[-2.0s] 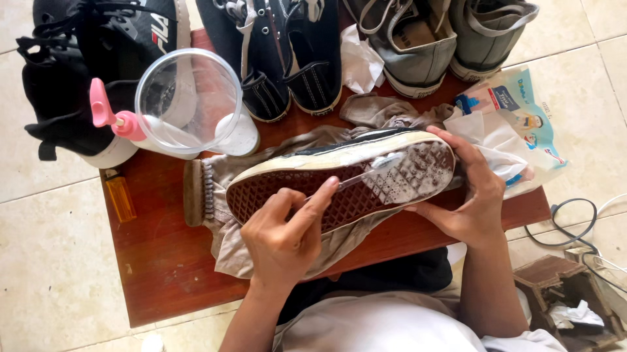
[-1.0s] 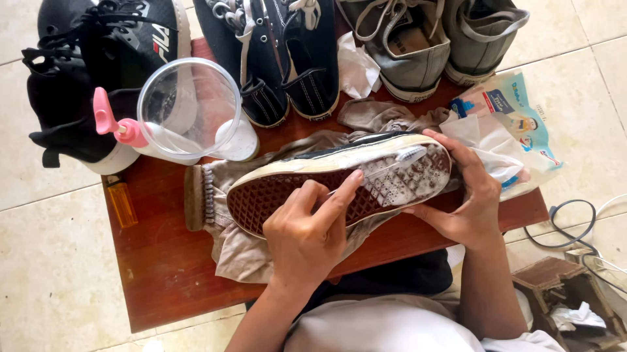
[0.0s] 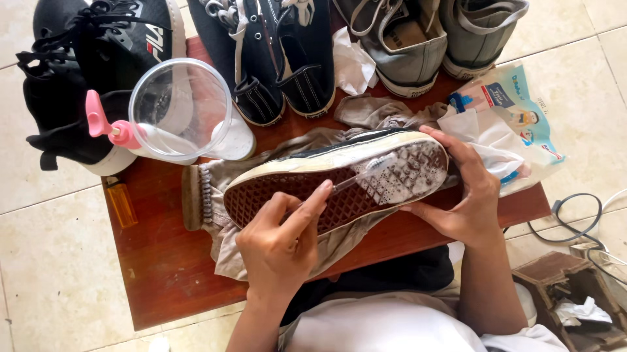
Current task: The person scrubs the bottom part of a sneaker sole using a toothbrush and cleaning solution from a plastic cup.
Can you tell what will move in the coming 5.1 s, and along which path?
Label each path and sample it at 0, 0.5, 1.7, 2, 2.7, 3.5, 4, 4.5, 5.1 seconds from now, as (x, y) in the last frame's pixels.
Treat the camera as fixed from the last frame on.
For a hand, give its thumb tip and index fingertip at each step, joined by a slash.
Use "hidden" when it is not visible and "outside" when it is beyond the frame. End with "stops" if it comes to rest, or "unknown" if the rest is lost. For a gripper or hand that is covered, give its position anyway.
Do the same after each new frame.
clear plastic toothbrush: (340, 184) (335, 192) (336, 199) (360, 208) (349, 210) (352, 208) (359, 197) (359, 178) (382, 175)
left hand: (318, 199)/(330, 184) (312, 205)/(323, 193) (302, 211)/(326, 200) (315, 217)/(347, 206) (313, 219)/(338, 207) (317, 216)/(339, 204) (315, 207)/(341, 193) (318, 197)/(351, 181) (334, 199)/(371, 178)

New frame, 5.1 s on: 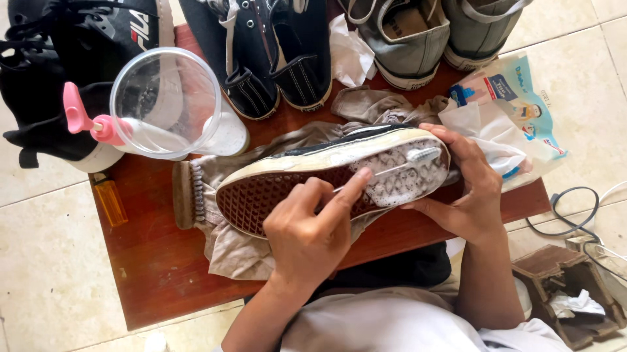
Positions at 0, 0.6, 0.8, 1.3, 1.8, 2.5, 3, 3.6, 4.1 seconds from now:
clear plastic toothbrush: (382, 172) (367, 178) (345, 180) (348, 200) (351, 200) (337, 188) (349, 203) (348, 195) (345, 202)
left hand: (332, 197)/(371, 176) (321, 199)/(356, 181) (299, 205)/(334, 185) (295, 211)/(326, 195) (298, 206)/(328, 194) (297, 201)/(326, 189) (297, 208)/(331, 195) (302, 206)/(331, 193) (295, 207)/(324, 197)

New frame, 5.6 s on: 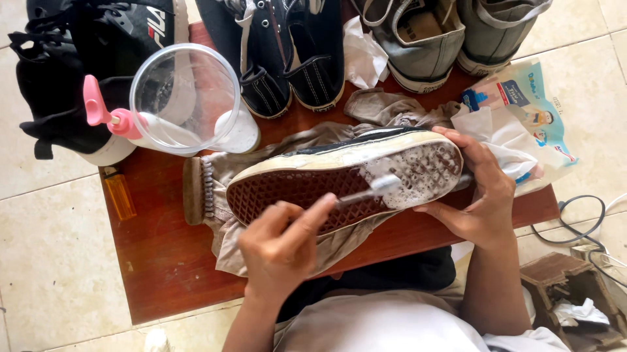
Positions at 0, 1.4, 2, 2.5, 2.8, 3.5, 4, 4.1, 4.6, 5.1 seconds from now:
clear plastic toothbrush: (346, 199) (367, 204) (365, 201) (348, 191) (341, 192) (352, 211) (319, 192) (348, 207) (336, 200) (326, 202)
left hand: (302, 207)/(321, 195) (317, 209)/(346, 195) (318, 203)/(342, 193) (320, 202)/(333, 190) (309, 201)/(326, 190) (306, 217)/(331, 203) (299, 208)/(316, 196) (310, 212)/(328, 201) (301, 208)/(317, 196) (307, 226)/(308, 205)
right hand: (412, 203)/(451, 133) (410, 202)/(449, 133) (409, 202)/(449, 132) (410, 202)/(449, 133) (411, 202)/(451, 131) (411, 202)/(451, 132) (412, 202)/(451, 132) (411, 202)/(451, 132) (411, 200)/(448, 130) (416, 211)/(473, 138)

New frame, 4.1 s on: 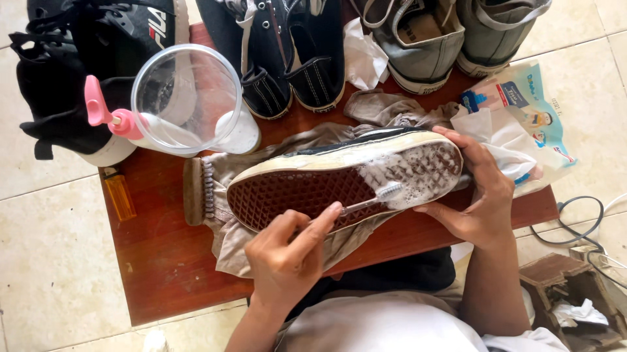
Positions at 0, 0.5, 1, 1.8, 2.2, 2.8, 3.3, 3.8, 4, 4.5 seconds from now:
clear plastic toothbrush: (349, 208) (337, 202) (326, 203) (417, 227) (390, 231) (377, 240) (389, 237) (377, 243) (381, 244) (394, 230)
left hand: (310, 214)/(329, 202) (302, 209)/(317, 198) (308, 227)/(309, 206) (357, 261)/(348, 241) (330, 234)/(328, 210) (330, 228)/(329, 208) stops
right hand: (411, 204)/(451, 134) (411, 201)/(448, 132) (417, 213)/(473, 139) (397, 236)/(383, 234) (382, 246)/(373, 252) (375, 252)/(366, 256) (380, 251)/(371, 255) (376, 253)/(369, 260) (378, 252)/(370, 254) (384, 247)/(375, 247)

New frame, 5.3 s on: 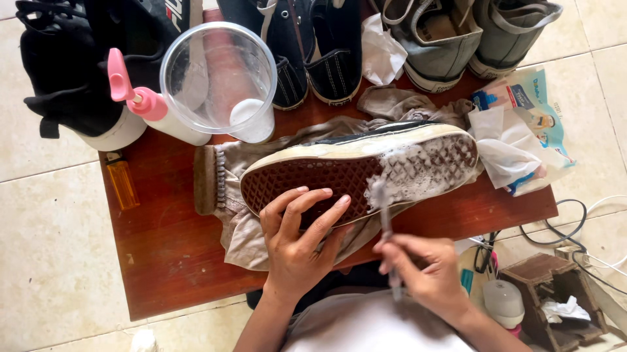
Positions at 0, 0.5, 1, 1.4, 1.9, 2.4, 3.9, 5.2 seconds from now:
clear plastic toothbrush: (387, 237) (386, 235) (405, 224) (396, 235) (403, 220) (386, 223) (380, 220) (392, 208)
right hand: (388, 247)/(378, 251) (387, 241)/(377, 245) (397, 239)/(386, 239) (398, 242)/(388, 243) (394, 235)/(384, 235) (386, 235)/(378, 238) (383, 232)/(375, 231) (395, 220)/(391, 206)

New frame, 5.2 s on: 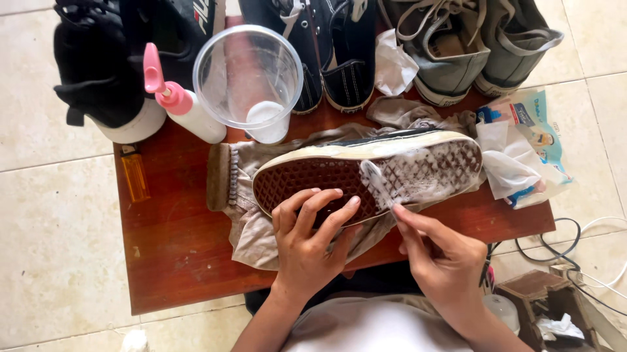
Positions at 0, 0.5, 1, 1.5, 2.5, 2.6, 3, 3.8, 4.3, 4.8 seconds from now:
clear plastic toothbrush: (399, 212) (419, 211) (396, 216) (428, 202) (401, 217) (394, 222) (425, 207) (398, 212) (414, 209) (410, 209)
right hand: (401, 223)/(398, 209) (414, 226)/(417, 212) (402, 229)/(407, 213) (418, 218)/(423, 209) (396, 233)/(399, 219) (397, 234)/(400, 219) (412, 221)/(416, 209) (399, 224)/(403, 210) (410, 221)/(413, 208) (407, 222)/(408, 211)

